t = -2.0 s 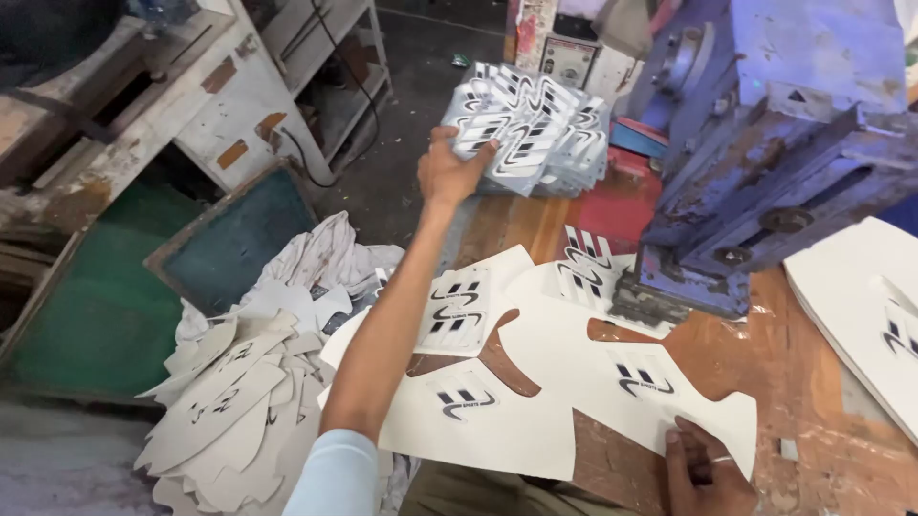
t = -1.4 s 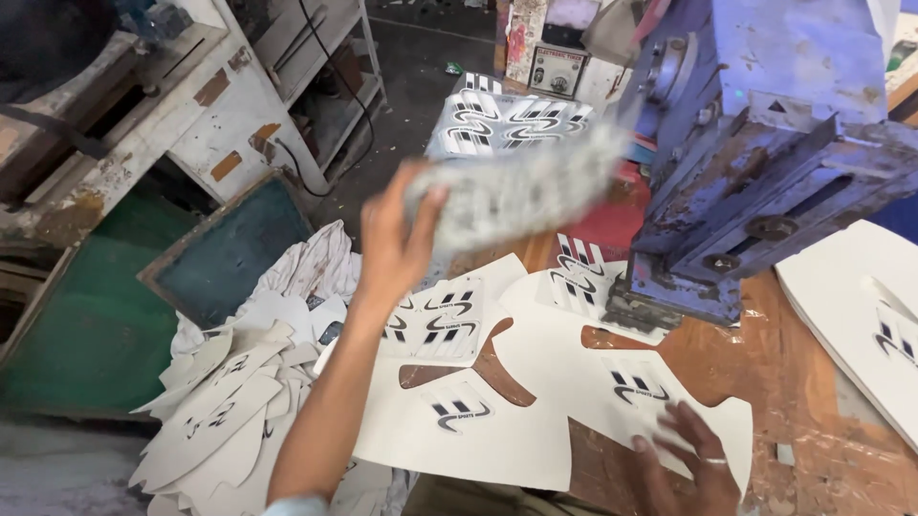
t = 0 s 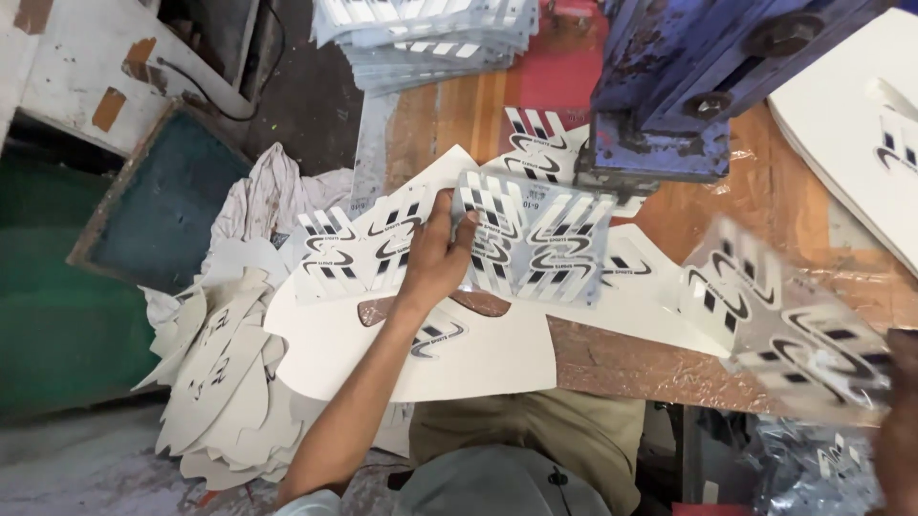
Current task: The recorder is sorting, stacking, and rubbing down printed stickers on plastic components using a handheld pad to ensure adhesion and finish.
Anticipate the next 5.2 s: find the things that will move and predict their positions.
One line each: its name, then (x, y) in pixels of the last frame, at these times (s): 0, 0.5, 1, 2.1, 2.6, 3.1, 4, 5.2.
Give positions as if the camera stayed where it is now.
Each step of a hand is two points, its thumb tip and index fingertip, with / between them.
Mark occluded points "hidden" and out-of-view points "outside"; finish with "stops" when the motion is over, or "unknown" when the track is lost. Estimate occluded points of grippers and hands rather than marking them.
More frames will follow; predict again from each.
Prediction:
stack of printed sticker sheets: (534, 239) (534, 240) (573, 262) hidden hidden (617, 322) (633, 291) (710, 385)
left hand: (472, 213)/(464, 195) (489, 218)/(472, 192) (516, 265)/(489, 228) outside outside (470, 146)/(476, 97) outside (449, 241)/(423, 202)
right hand: (819, 338)/(816, 324) (608, 261)/(634, 224) (623, 279)/(634, 274) unknown

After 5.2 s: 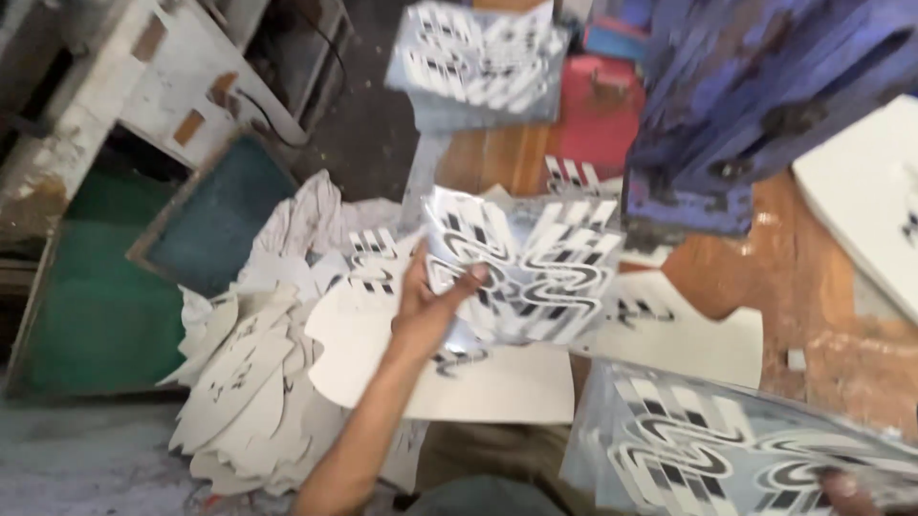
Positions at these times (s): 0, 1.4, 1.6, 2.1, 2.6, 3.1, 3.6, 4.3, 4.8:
stack of printed sticker sheets: (732, 451) (673, 308) (686, 340) (674, 376) (655, 385) (655, 365) (644, 365) (646, 365) (666, 356)
left hand: (486, 272)/(466, 233) (635, 334)/(608, 248) (635, 345)/(593, 276) (634, 375)/(599, 315) (607, 375)/(593, 326) (446, 23)/(376, 16) (454, 46)/(399, 24) (480, 83)/(489, 54) (609, 331)/(596, 286)
right hand: (887, 490)/(885, 461) (684, 353)/(722, 319) (705, 372)/(777, 333) (689, 403)/(748, 364) (665, 442)/(700, 410) (683, 382)/(704, 359) (671, 383)/(705, 355) (685, 375)/(712, 351) (850, 356)/(755, 316)

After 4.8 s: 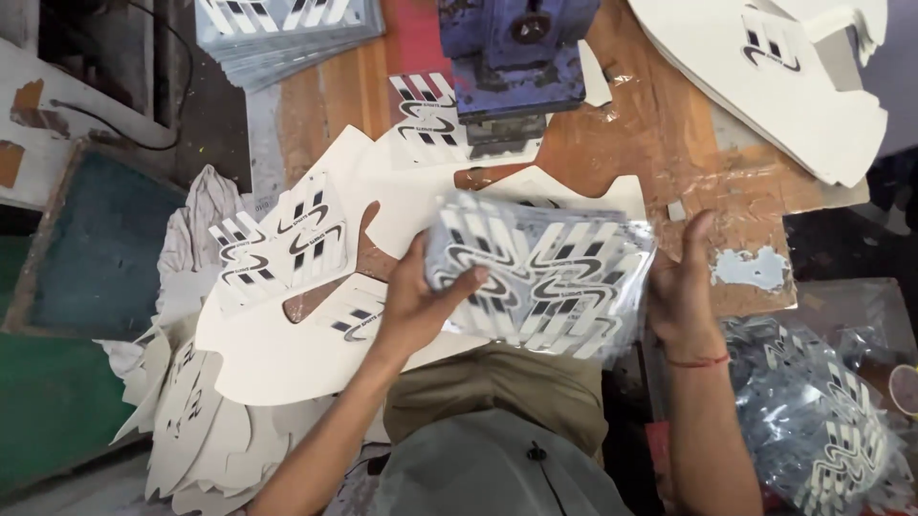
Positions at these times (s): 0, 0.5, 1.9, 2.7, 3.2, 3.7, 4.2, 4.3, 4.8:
stack of printed sticker sheets: (542, 275) (547, 288) (590, 269) (583, 275) (633, 239) outside outside stops
left hand: (481, 272)/(461, 230) (487, 312)/(398, 193) (513, 287)/(496, 241) (488, 281)/(475, 264) (456, 314)/(436, 205) outside (322, 61)/outside (312, 79)/(284, 22) (305, 74)/outside
right hand: (703, 212)/(623, 203) (590, 330)/(621, 257) (595, 281)/(612, 240) (609, 269)/(609, 250) (673, 271)/(675, 235) outside (747, 51)/(736, 41) (709, 117)/(701, 103) (536, 284)/(533, 261)

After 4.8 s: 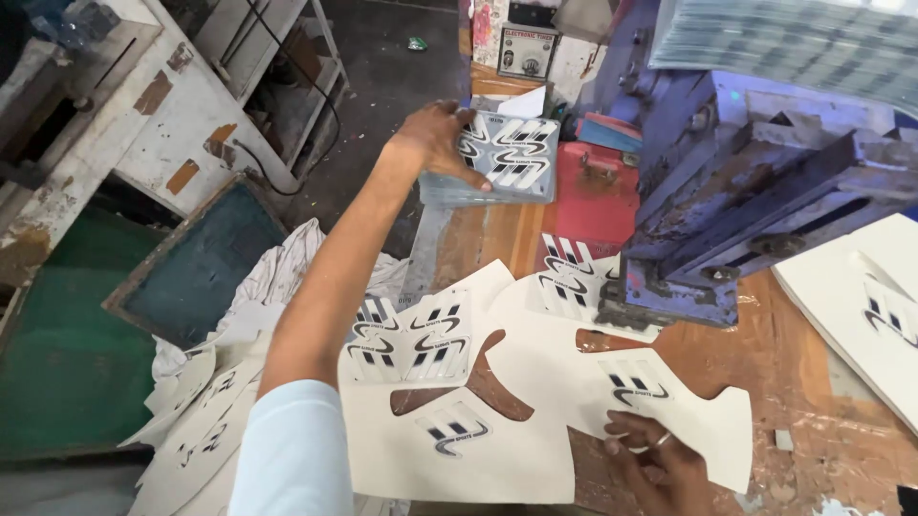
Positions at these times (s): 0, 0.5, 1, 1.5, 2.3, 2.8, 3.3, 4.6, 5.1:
stack of printed sticker sheets: (502, 151) (498, 154) (493, 143) (488, 142) stops
left hand: (480, 194)/(469, 118) (485, 143)/(482, 136) (456, 123)/(452, 105) (469, 152)/(458, 87) (466, 168)/(478, 112) (461, 132)/(461, 117) (465, 152)/(453, 132) (473, 171)/(469, 138) (468, 165)/(464, 147)
right hand: (615, 444)/(617, 420) (617, 436)/(616, 427) (544, 336)/(547, 316) (525, 190)/(520, 176) (534, 184)/(536, 165) (530, 123)/(541, 114) (531, 188)/(523, 178) (526, 122)/(537, 115) (547, 137)/(549, 129)

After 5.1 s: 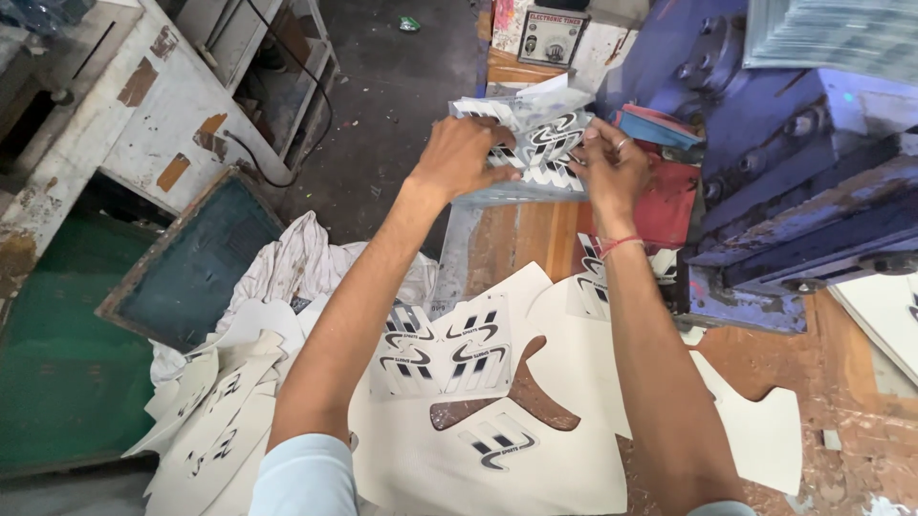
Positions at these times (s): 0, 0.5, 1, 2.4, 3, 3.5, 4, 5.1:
stack of printed sticker sheets: (528, 139) (528, 119) (532, 118) (485, 63) (519, 139) (521, 145) (522, 140) (641, 405)
left hand: (510, 167)/(505, 147) (486, 118)/(482, 110) (495, 142)/(516, 109) (450, 99)/(477, 77) (490, 142)/(446, 142) (488, 144)/(442, 146) (486, 146)/(445, 135) (608, 433)/(575, 358)
right hand: (590, 133)/(590, 123) (582, 155)/(594, 132) (583, 186)/(575, 172) (656, 87)/(618, 95) (552, 153)/(591, 170) (554, 150)/(591, 154) (551, 139)/(574, 140) (677, 449)/(702, 400)

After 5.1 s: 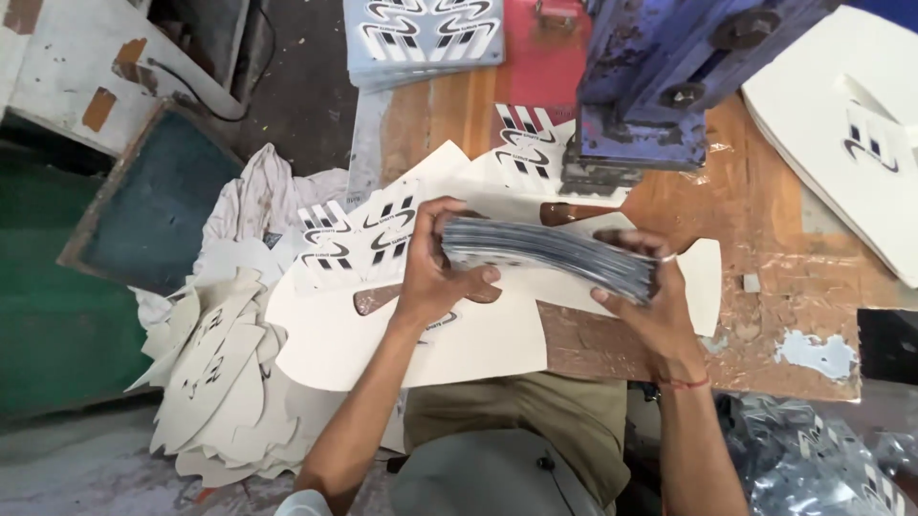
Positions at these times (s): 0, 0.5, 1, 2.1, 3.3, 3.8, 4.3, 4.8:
stack of printed sticker sheets: (549, 255) (551, 239) (557, 268) (585, 277) stops
stack of printed sticker sheets: (426, 34) (426, 34) (426, 34) (390, 16) hidden hidden outside (855, 335)
left hand: (503, 275)/(471, 213) (526, 249)/(486, 214) (517, 246)/(494, 205) (369, 3)/(339, 25) outside outside outside (841, 348)/(806, 275)
right hand: (581, 289)/(606, 242) (566, 266)/(589, 227) (598, 274)/(609, 254) (628, 286)/(692, 240) unknown

